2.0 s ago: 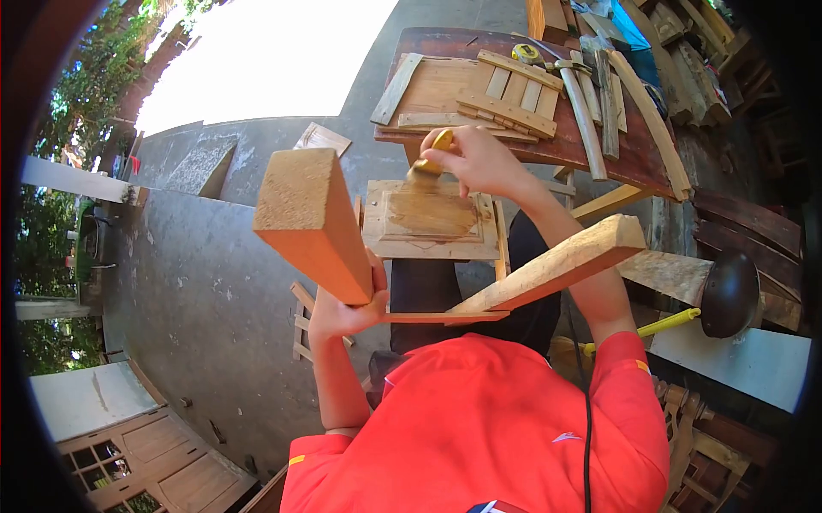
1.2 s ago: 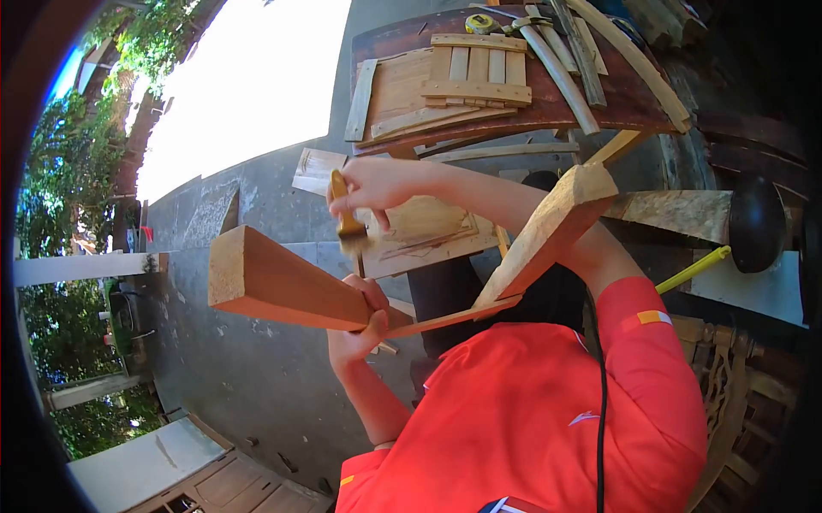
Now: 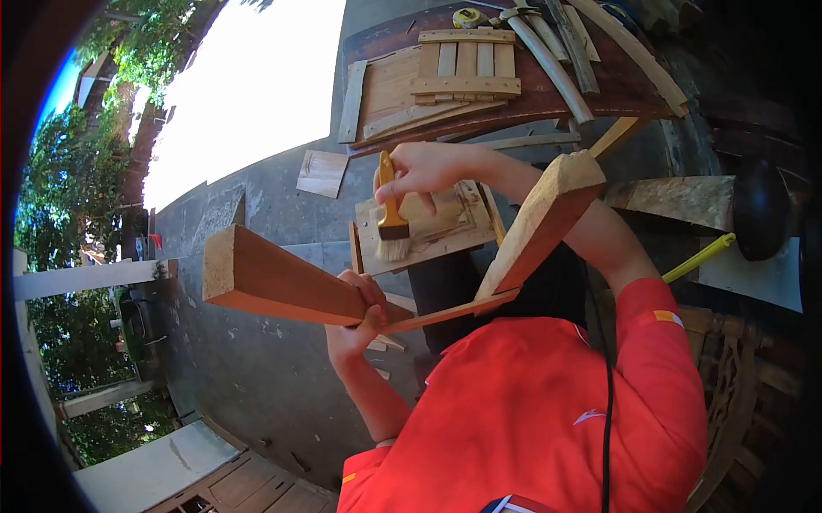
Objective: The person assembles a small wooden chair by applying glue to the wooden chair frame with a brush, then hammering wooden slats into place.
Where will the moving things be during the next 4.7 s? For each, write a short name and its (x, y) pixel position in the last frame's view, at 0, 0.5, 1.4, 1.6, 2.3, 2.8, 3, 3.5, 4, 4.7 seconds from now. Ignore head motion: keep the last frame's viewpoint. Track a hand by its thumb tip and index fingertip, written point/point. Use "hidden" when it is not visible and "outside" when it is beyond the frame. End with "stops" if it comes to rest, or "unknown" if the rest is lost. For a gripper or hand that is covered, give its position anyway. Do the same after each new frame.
small wooden chair frame: (421, 246) (418, 241) (398, 246) (395, 246) (397, 241) (392, 245) (375, 260) (274, 285) (266, 335) (334, 297)
yellow-handled brush: (390, 208) (458, 163) (494, 186) (481, 211) (481, 220) (481, 200) (512, 186) (500, 181) (511, 165) (531, 185)
left hand: (385, 309)/(364, 301) (383, 308)/(366, 300) (341, 308)/(331, 302) (328, 311)/(321, 309) (327, 296)/(322, 297) (329, 300)/(323, 300) (341, 319)/(329, 317) (266, 349)/(257, 353) (276, 359)/(272, 364) (335, 301)/(336, 306)
right hand: (382, 196)/(386, 196) (453, 151)/(456, 155) (505, 178)/(502, 183) (494, 193)/(488, 199) (492, 193)/(487, 202) (496, 186)/(490, 195) (503, 180)/(499, 188) (504, 171)/(497, 177) (521, 161)/(511, 160) (529, 182)/(523, 180)

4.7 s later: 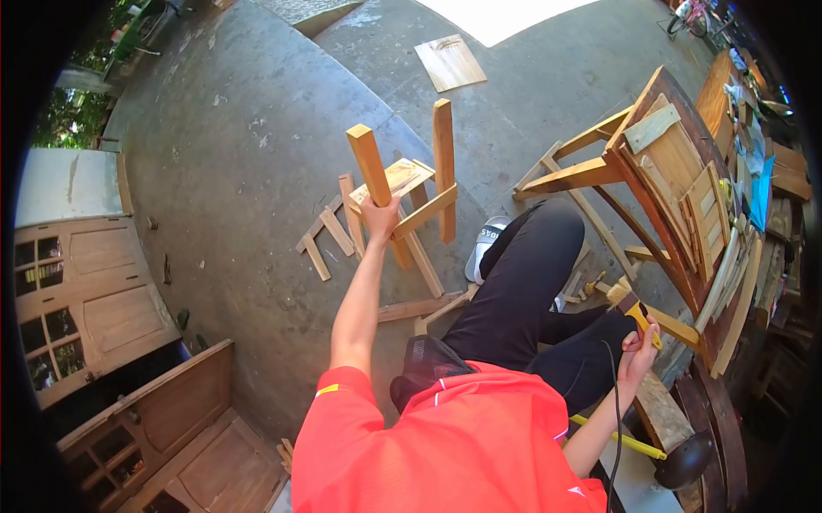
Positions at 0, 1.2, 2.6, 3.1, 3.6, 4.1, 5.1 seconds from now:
small wooden chair frame: (398, 190) (391, 220) stops
yellow-handled brush: (635, 310) (619, 295) (702, 284) stops
claw hammer with wooden handle: (719, 276) (719, 276) (719, 276) (719, 276) (724, 270) (734, 271) (708, 314)
left hand: (394, 194)/(388, 197) (373, 261)/(362, 263) (405, 287)/(403, 290) (404, 293)/(398, 287) (401, 317)/(392, 313) (382, 308)/(374, 306) (403, 265)/(367, 251)
right hand: (656, 326)/(649, 314) (645, 308)/(637, 298) (698, 326)/(690, 323) (711, 333)/(714, 336) (715, 303)/(724, 303) (737, 299)/(731, 292) (686, 325)/(693, 310)

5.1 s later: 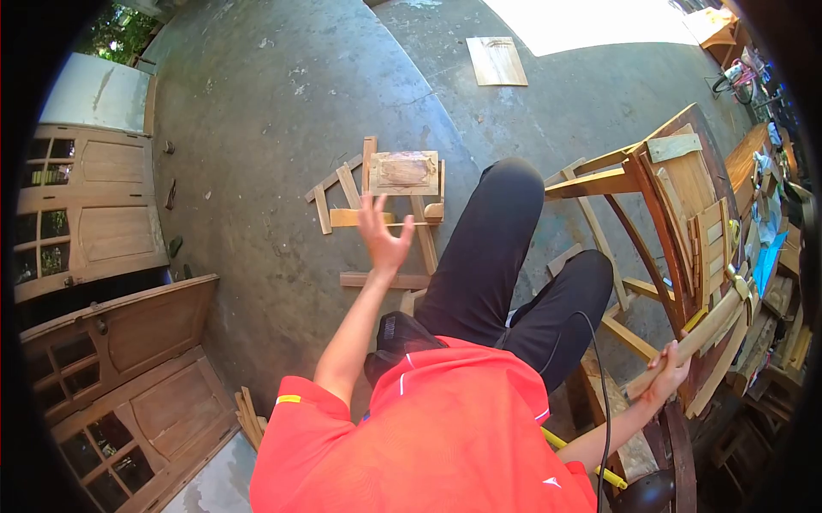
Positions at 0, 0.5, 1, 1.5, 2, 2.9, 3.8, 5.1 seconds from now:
claw hammer with wooden handle: (700, 333) (709, 384) (672, 376) (674, 369) (662, 358) (641, 346) (589, 337) (580, 338)
left hand: (411, 218)/(380, 194) (446, 213)/(436, 205) (433, 241)/(428, 226) (445, 219)/(433, 207) (450, 239)/(430, 214) (350, 245)/(351, 251) (350, 207)/(343, 216) (352, 231)/(347, 233)
right hand: (677, 341)/(685, 330) (689, 374)/(697, 367) (667, 367)/(671, 362) (669, 359)/(671, 352) (660, 347)/(662, 342) (643, 331)/(651, 333) (589, 349)/(600, 344) (581, 353)/(592, 336)

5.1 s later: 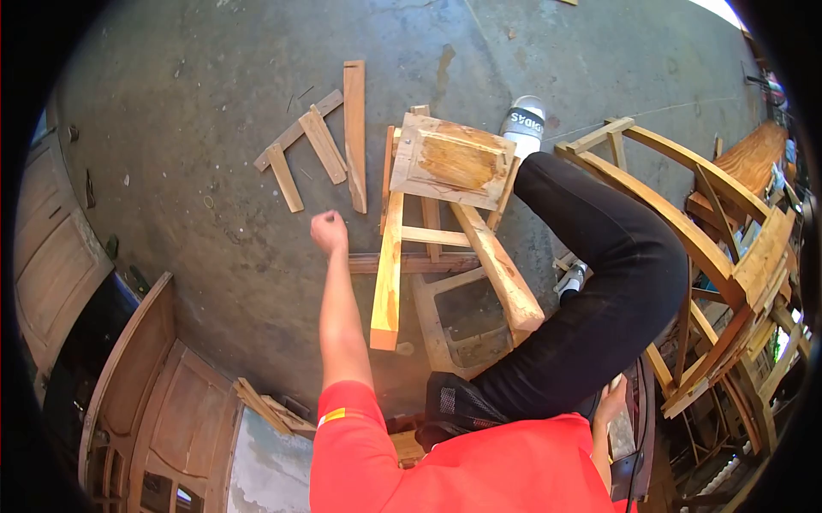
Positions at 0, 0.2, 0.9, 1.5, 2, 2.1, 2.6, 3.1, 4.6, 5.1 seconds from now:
small wooden chair frame: (450, 180) (450, 180) (450, 180) (444, 172) (444, 134) (451, 129) (457, 107) (479, 105) (452, 135) (452, 135)
claw hammer with wooden handle: (615, 382) (617, 368) (612, 381) (637, 398) (640, 374) (639, 371) (641, 368) (642, 364) (651, 356) (646, 347)
small metal nail: (329, 217) (347, 244) hidden hidden hidden hidden hidden hidden (543, 177) (462, 280)
left hand: (338, 212)/(331, 214) (355, 240)/(348, 239) (418, 313)/(412, 306) (414, 279)/(399, 270) (396, 174)/(379, 168) (409, 152)/(391, 145) (423, 78)/(397, 76) (545, 151)/(520, 149) (551, 187)/(523, 181) (462, 288)/(454, 279)
right hand: (608, 382)/(622, 372) (609, 379)/(620, 374) (603, 388)/(611, 387) (624, 404)/(635, 403) (629, 381)/(635, 377) (627, 380)/(633, 375) (629, 373)/(633, 368) (629, 373)/(636, 364) (637, 369)/(637, 365) (630, 363)/(634, 353)

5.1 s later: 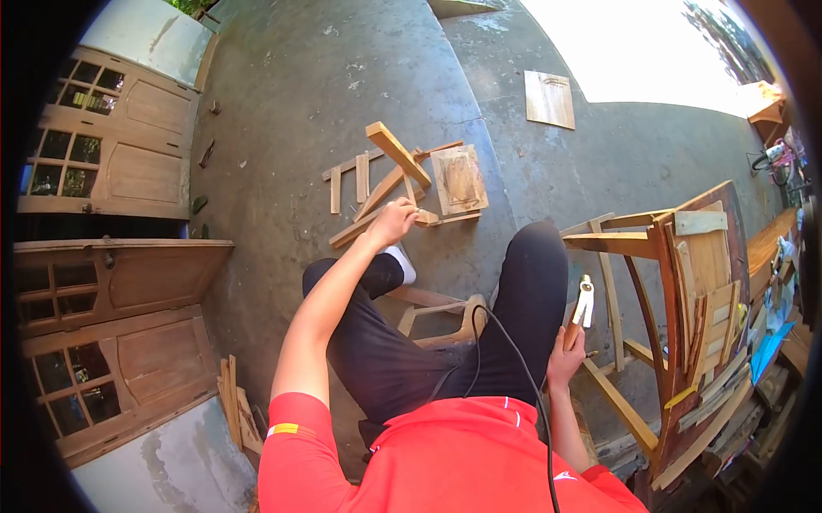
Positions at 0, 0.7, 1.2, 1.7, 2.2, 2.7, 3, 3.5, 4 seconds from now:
claw hammer with wooden handle: (579, 314) (566, 305) (570, 314) (569, 320) (501, 347) (389, 304) (366, 298) (328, 221) (336, 191)
slatted wooden seat panel: (717, 327) (717, 327) (717, 327) (717, 327) (717, 327) (715, 333) (747, 341) (546, 185) (448, 182)
small metal nail: (419, 213) (415, 207) (437, 254) (472, 333) hidden hidden hidden hidden hidden
left hand: (417, 215)/(415, 214) (415, 214)/(411, 212) (408, 209)/(403, 210) (474, 341)/(473, 344) (485, 321)/(495, 326) (365, 273)/(380, 275) (332, 268)/(349, 266) (280, 209)/(295, 203) (294, 185)/(305, 184)
right hand: (563, 328)/(569, 325) (557, 322)/(572, 315) (562, 333)/(578, 326) (563, 329)/(580, 316) (645, 355)/(669, 342) (698, 370)/(713, 363) (723, 378)/(735, 378) (585, 229)/(571, 226) (467, 196)/(462, 199)

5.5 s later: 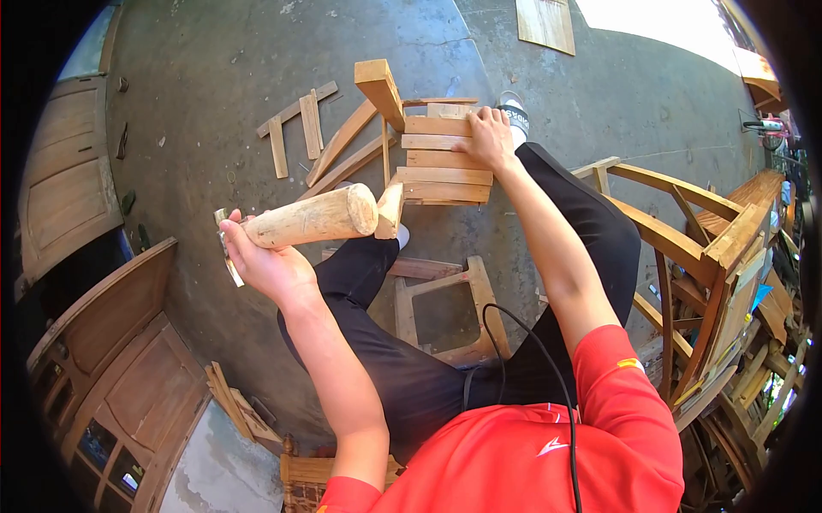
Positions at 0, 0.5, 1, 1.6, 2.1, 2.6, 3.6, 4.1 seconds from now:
claw hammer with wooden handle: (293, 223) (289, 224) (288, 221) (297, 219) (300, 215) (306, 211) (316, 217) (320, 214)
slatted wooden seat panel: (444, 159) (456, 164) (462, 185) (455, 164) (454, 170) (456, 169) (454, 192) (452, 192)
left hand: (218, 229)/(233, 213) (214, 234)/(229, 218) (216, 231)/(229, 216) (222, 229)/(234, 212) (226, 226)/(238, 211) (230, 223)/(243, 208) (236, 216)/(247, 202) (238, 214)/(251, 201)
right hand: (458, 145)/(472, 116) (477, 142)/(490, 143) (504, 173)/(500, 180) (493, 170)/(486, 175) (492, 176)/(486, 178) stops

